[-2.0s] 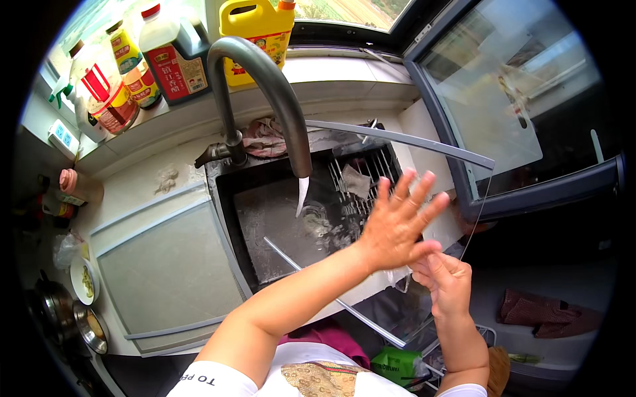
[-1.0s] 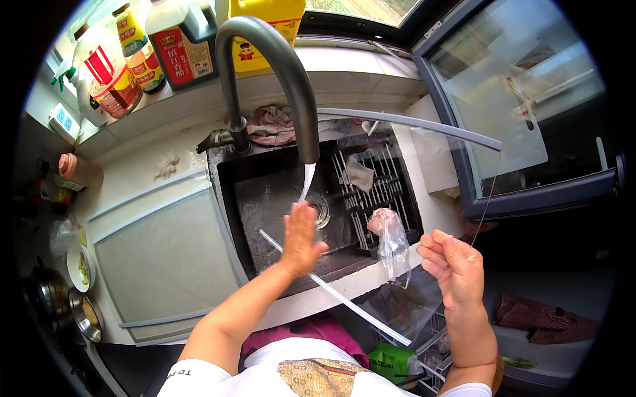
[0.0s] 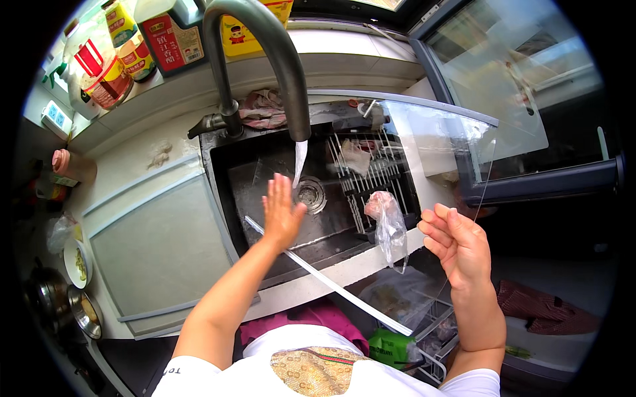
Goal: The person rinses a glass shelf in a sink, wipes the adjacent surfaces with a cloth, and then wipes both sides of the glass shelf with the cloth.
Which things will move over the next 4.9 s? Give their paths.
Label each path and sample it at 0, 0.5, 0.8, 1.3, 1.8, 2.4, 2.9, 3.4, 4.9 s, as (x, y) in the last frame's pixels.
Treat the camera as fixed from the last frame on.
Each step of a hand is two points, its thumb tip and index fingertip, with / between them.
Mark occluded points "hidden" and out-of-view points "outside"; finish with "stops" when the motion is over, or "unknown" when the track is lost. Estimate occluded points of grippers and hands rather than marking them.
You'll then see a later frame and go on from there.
clear glass shelf with plastic edge trim: (370, 197) (367, 197) (374, 196) (371, 194) (376, 216) (323, 246) (284, 260) (236, 262) (232, 258)
left hand: (306, 206)/(284, 177) (407, 234)/(403, 179) (277, 160)/(289, 162) (367, 123)/(356, 104) (279, 167)/(277, 180) (232, 204)/(218, 222) (171, 248)/(177, 255) (149, 276)/(153, 265) (158, 279)/(161, 271)
right hand: (452, 209)/(436, 208) (441, 222)/(426, 217) (437, 229)/(424, 224) (430, 235)/(419, 229) (476, 233)/(462, 232) (427, 235)/(419, 238) (369, 228)/(367, 234) (317, 216)/(321, 222) (281, 192)/(284, 177)

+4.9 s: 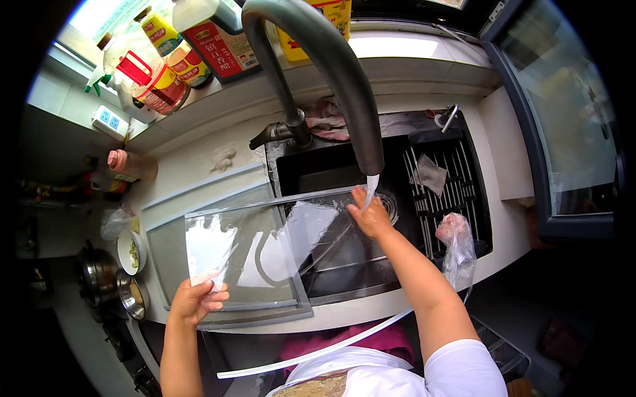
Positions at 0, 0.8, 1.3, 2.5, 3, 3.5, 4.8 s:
clear glass shelf with plastic edge trim: (290, 270) (291, 272) (232, 279) (175, 306) (138, 305) (194, 320) (263, 347)
left hand: (209, 282)/(215, 273) (200, 278)/(206, 269) (142, 324)/(147, 309) (122, 378)/(115, 360) (118, 390)/(109, 376) outside/(111, 385) (145, 383)/(137, 377)
right hand: (350, 206)/(355, 190) (377, 226)/(377, 236) (322, 207)/(326, 215) (273, 208)/(274, 213) (266, 214)/(268, 217) (386, 228)/(379, 227) (416, 287)/(380, 263)

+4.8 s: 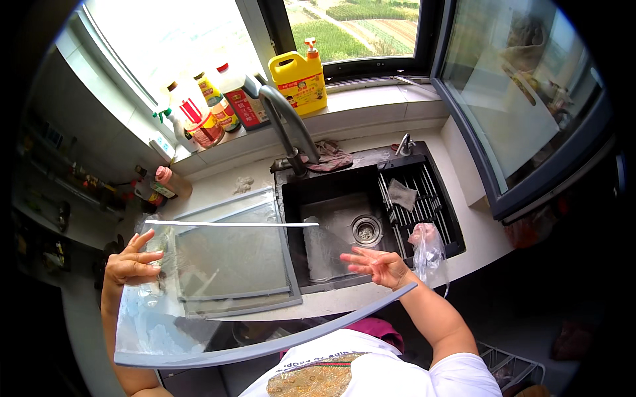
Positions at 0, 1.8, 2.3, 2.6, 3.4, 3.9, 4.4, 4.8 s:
clear glass shelf with plastic edge trim: (253, 275) (373, 262) (350, 252) (313, 253) (288, 251) (288, 250) (295, 245) (295, 245)
left hand: (157, 287)/(155, 273) (367, 315)/(342, 293) (349, 302)/(335, 279) (313, 306)/(296, 285) (292, 295)/(302, 307) (300, 295)/(306, 311) (388, 246)/(369, 233) (521, 247)/(515, 232)
right hand: (378, 262)/(351, 249) (433, 251)/(430, 233) (416, 240)/(419, 219) (384, 229)/(379, 236) (357, 227)/(353, 234) (360, 227)/(358, 235) (410, 246)/(409, 222) (534, 243)/(527, 232)

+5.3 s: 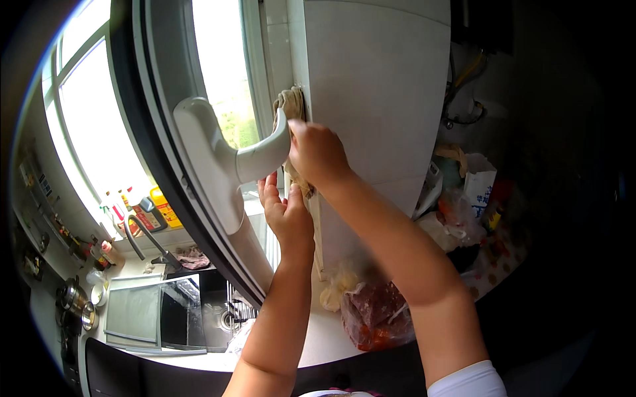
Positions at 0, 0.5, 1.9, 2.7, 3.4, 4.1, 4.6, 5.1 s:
clear glass shelf with plastic edge trim: (167, 316) (167, 316) (167, 316) (167, 316) (175, 321) (182, 326) (184, 328) (191, 334)
beige cloth: (290, 124) (298, 143) (351, 49) (175, 351) (168, 311) (159, 316) (191, 287) (222, 321)
left hand: (296, 187)/(277, 170) (300, 190)/(277, 177) (328, 251)/(296, 221) (164, 347)/(177, 337) (134, 330)/(128, 331) (138, 333)/(135, 335) stops
right hand: (290, 143)/(293, 134) (288, 78)/(290, 77) outside (186, 382)/(174, 352) (166, 320)/(163, 308) (150, 324)/(155, 314) (184, 293)/(188, 284) (219, 304)/(232, 304)

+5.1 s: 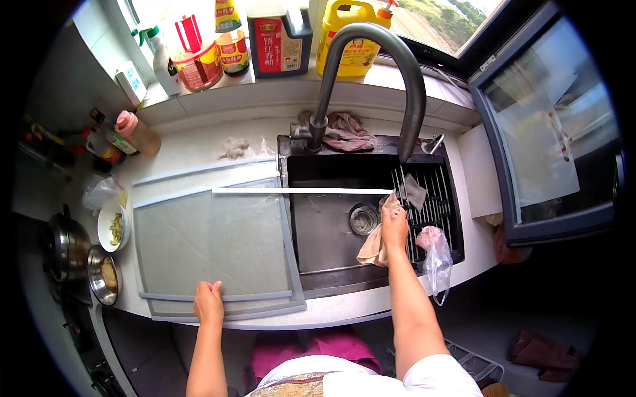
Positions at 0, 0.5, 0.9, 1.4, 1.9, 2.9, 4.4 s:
clear glass shelf with plastic edge trim: (301, 253) (242, 255) (180, 240) (216, 250) (215, 255) (209, 250) (214, 242)
beige cloth: (383, 233) (337, 216) (291, 187) (307, 188) (306, 187) (66, 325) (103, 304)
left hand: (216, 284)/(209, 290) (150, 314)/(156, 315) (116, 335)/(117, 327) (152, 315)/(151, 310) (136, 324)/(137, 320) (131, 326)/(131, 322) (123, 298)/(98, 280)
right hand: (384, 210)/(398, 209) (344, 184)/(354, 184) (320, 146)/(313, 143) (353, 160)/(339, 155) (340, 171)/(333, 162) (69, 335)/(43, 306) (122, 319)/(94, 330)

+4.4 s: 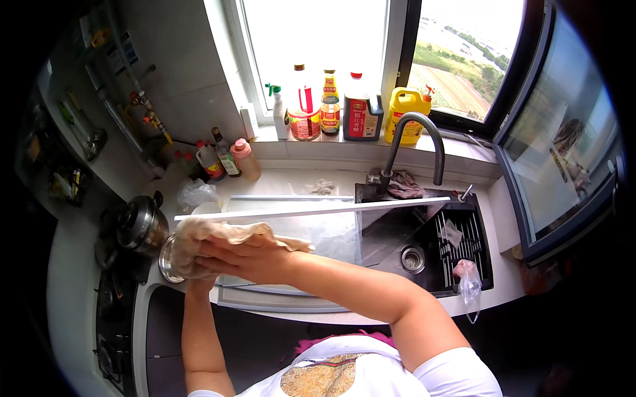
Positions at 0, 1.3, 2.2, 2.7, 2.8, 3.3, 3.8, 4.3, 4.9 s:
clear glass shelf with plastic edge trim: (303, 246) (306, 246) (318, 242) (324, 232) (332, 230) (319, 263) (316, 279) (315, 273) (307, 263)
beige cloth: (229, 241) (283, 278) (398, 237) (432, 242) (442, 237) (438, 266) (411, 268) (384, 276) (360, 243)
left hand: (229, 255)/(215, 235) (233, 258)/(234, 258) (222, 254)/(224, 256) (170, 245)/(176, 243) (168, 238)/(175, 235) (167, 220)/(182, 209) (178, 237)/(227, 219) (251, 279)/(248, 244) (268, 295)/(254, 248)
right hand: (236, 259)/(206, 257) (267, 285)/(246, 281) (412, 230)/(409, 223) (450, 236)/(441, 225) (462, 235)/(452, 225) (423, 281)/(428, 273) (407, 299)/(412, 285) (378, 319)/(365, 300) (342, 234)/(340, 226)

